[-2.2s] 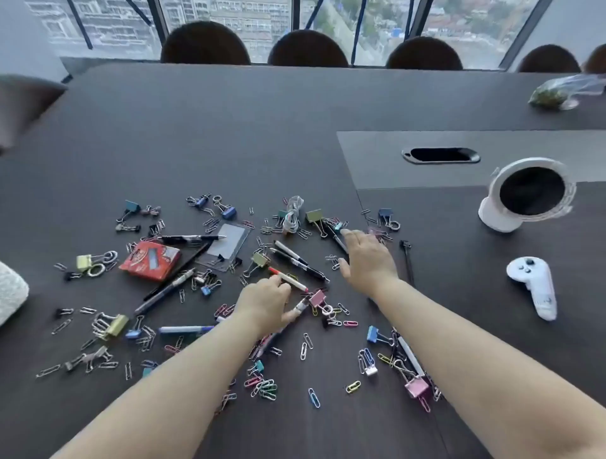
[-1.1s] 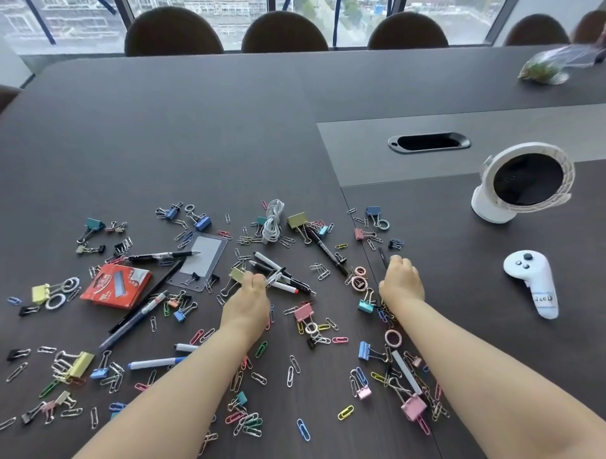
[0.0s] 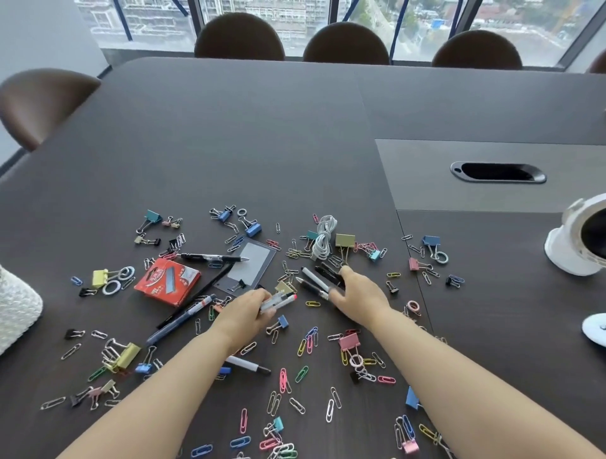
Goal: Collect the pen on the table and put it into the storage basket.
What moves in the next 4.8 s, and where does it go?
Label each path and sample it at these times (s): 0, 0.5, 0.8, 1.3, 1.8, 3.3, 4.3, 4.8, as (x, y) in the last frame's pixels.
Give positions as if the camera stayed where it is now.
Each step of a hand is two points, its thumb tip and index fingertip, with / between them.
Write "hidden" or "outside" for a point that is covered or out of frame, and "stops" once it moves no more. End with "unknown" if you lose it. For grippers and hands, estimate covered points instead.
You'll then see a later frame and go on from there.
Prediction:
bunch of white, red and blue pens: (274, 303) (256, 316) (258, 341) (240, 331) (214, 312) (157, 295) (82, 313) outside
bunch of black pens: (324, 280) (309, 292) (305, 320) (314, 290) (253, 285) (220, 292) (177, 268) (13, 311)
left hand: (274, 307)/(273, 301) (262, 324)/(252, 329) (263, 368)/(249, 345) (249, 338)/(234, 334) (222, 326)/(209, 326) (158, 309)/(162, 306) (85, 326)/(88, 324) outside
right hand: (331, 286)/(341, 283) (310, 288)/(324, 279) (306, 303)/(319, 285) (317, 280)/(325, 265) (272, 275)/(275, 265) (237, 284)/(243, 268) (202, 262)/(205, 253) (62, 292)/(66, 274)

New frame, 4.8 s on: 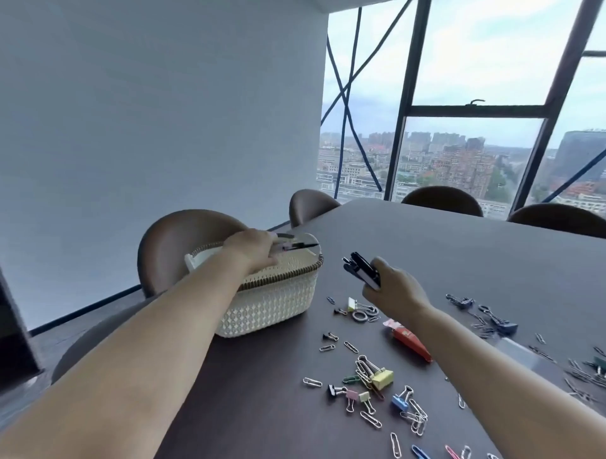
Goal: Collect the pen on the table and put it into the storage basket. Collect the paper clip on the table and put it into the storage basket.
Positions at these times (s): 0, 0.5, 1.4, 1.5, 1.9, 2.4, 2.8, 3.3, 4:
bunch of black pens: (364, 271) (361, 283) hidden hidden hidden hidden hidden hidden hidden
white woven storage basket: (265, 289) (260, 285) (280, 321) (279, 318) (273, 302) stops
handful of paper clips with yellow binder clip: hidden hidden hidden hidden (381, 395) (460, 434) outside outside outside
left hand: (279, 255)/(270, 247) (276, 299)/(255, 285) (244, 337)/(219, 329) (244, 333)/(220, 328) (305, 380)/(309, 353) outside/(436, 389) outside/(455, 454) outside/(558, 455) outside/(550, 424)
right hand: (367, 286)/(371, 274) (357, 294)/(369, 286) (250, 292)/(264, 301) (263, 287)/(270, 295) (363, 344)/(355, 324) outside/(546, 442) outside outside outside

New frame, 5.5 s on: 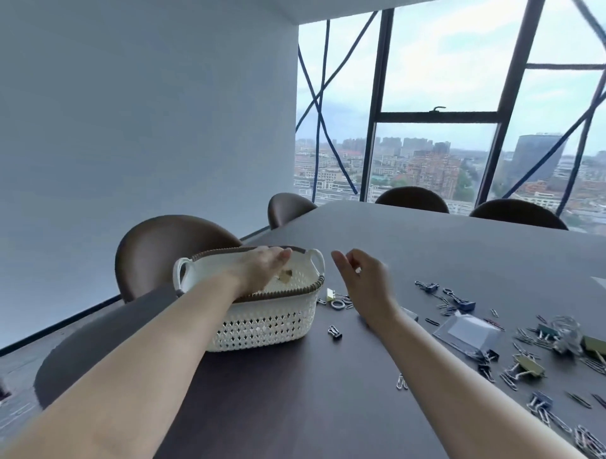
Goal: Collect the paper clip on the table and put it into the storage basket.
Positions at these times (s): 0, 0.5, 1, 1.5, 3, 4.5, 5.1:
white woven storage basket: (258, 301) (256, 300) (260, 295) (248, 289) (248, 289) (258, 298) (257, 298)
handful of mixed paper clips: (354, 268) (277, 240) hidden hidden hidden hidden hidden
handful of colored paper clips: hidden hidden hidden (447, 408) (487, 397) (212, 290) hidden
handful of colored paper clips: outside outside outside outside (539, 414) (277, 249) hidden
left hand: (291, 250)/(287, 257) (235, 275)/(217, 300) (233, 283)/(229, 290) (398, 364)/(370, 331) (510, 397)/(477, 387) (239, 272)/(214, 302) (238, 279)/(221, 305)
right hand: (332, 253)/(349, 275) (256, 231)/(270, 243) (310, 266)/(296, 258) (505, 392)/(488, 369) (532, 402)/(544, 406) (265, 240)/(267, 252) (300, 250)/(296, 257)

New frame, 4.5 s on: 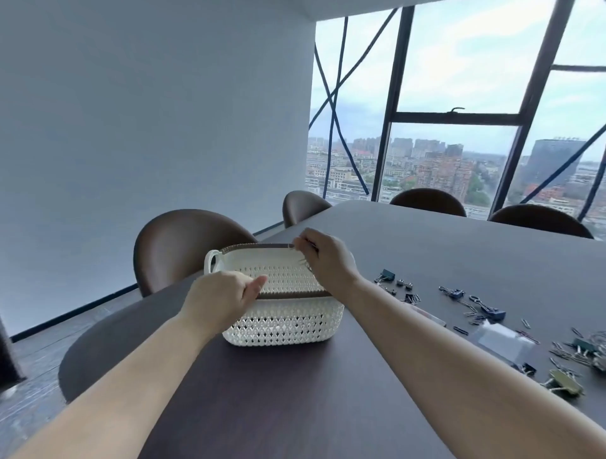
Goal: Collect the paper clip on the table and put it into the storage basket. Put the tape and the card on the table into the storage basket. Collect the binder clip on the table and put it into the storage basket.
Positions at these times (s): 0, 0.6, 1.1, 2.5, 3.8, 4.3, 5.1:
white woven storage basket: (279, 296) (278, 296) (265, 295) (265, 295) (282, 293) (269, 281) (269, 281)
red tape box: (428, 316) (428, 316) (428, 316) (440, 341) hidden hidden hidden
handful of metal clips: hidden hidden (538, 429) (538, 429) (538, 429) (538, 429) outside
left hand: (269, 270)/(242, 300) (268, 277)/(248, 303) (422, 336)/(419, 303) (450, 362)/(427, 320) (255, 318)/(230, 307) (387, 362)/(390, 335) outside
right hand: (295, 237)/(296, 250) (331, 249)/(326, 257) (489, 345)/(480, 334) (487, 357)/(495, 355) (294, 276)/(291, 275) (452, 331)/(443, 322) outside

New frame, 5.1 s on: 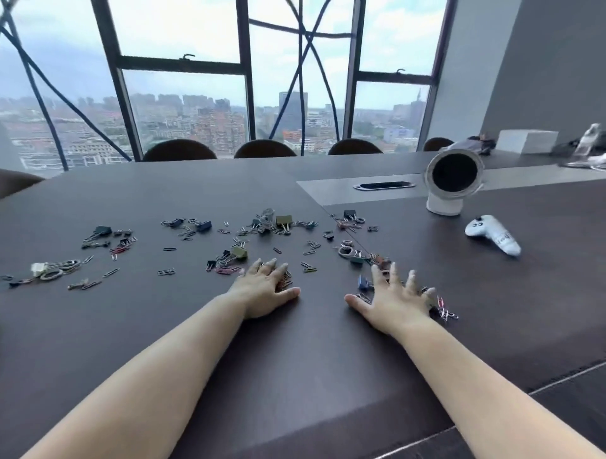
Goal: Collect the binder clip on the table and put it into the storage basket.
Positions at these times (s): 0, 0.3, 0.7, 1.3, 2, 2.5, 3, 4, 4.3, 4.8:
handful of metal clips: (270, 276) (264, 275) (267, 274) (260, 274) (258, 254) (237, 245) outside outside hidden hidden
bunch with pink binder clip and pen: (417, 301) (350, 270) (360, 278) (349, 264) (316, 250) (308, 239) (137, 194) outside hidden hidden
left hand: (298, 290)/(286, 261) (279, 282)/(273, 269) (279, 275)/(265, 257) (280, 288)/(256, 247) (269, 253)/(258, 245) (251, 241)/(241, 237) (35, 195)/(19, 193) outside outside outside
right hand: (347, 294)/(375, 264) (318, 278)/(319, 251) (351, 283)/(359, 274) (322, 293)/(353, 251) (302, 253)/(313, 244) (299, 243)/(310, 242) (139, 209)/(147, 208) outside outside outside

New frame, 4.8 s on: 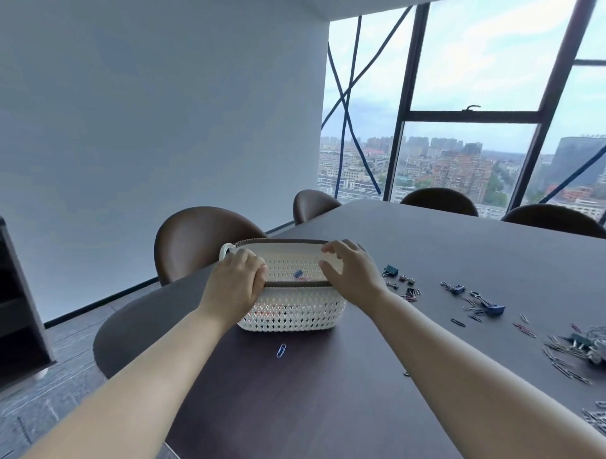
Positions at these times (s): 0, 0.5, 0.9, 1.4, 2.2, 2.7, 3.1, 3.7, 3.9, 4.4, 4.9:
handful of clips with blue binder clip: hidden outside outside outside outside outside outside (559, 350) (453, 276) (300, 270) (295, 271)
handful of dark binder clips and rings: hidden outside outside outside outside outside outside outside (514, 294) (366, 233) (311, 236)
left hand: (264, 267)/(259, 273) (358, 380)/(341, 342) (563, 442)/(514, 376) outside outside outside outside (593, 353)/(555, 361) (477, 273)/(448, 284) (321, 242)/(315, 233) (283, 246)/(274, 260)
right hand: (321, 260)/(321, 252) (463, 377)/(460, 350) outside outside outside outside outside outside (500, 283)/(528, 311) (353, 224)/(363, 246) (300, 221)/(308, 242)

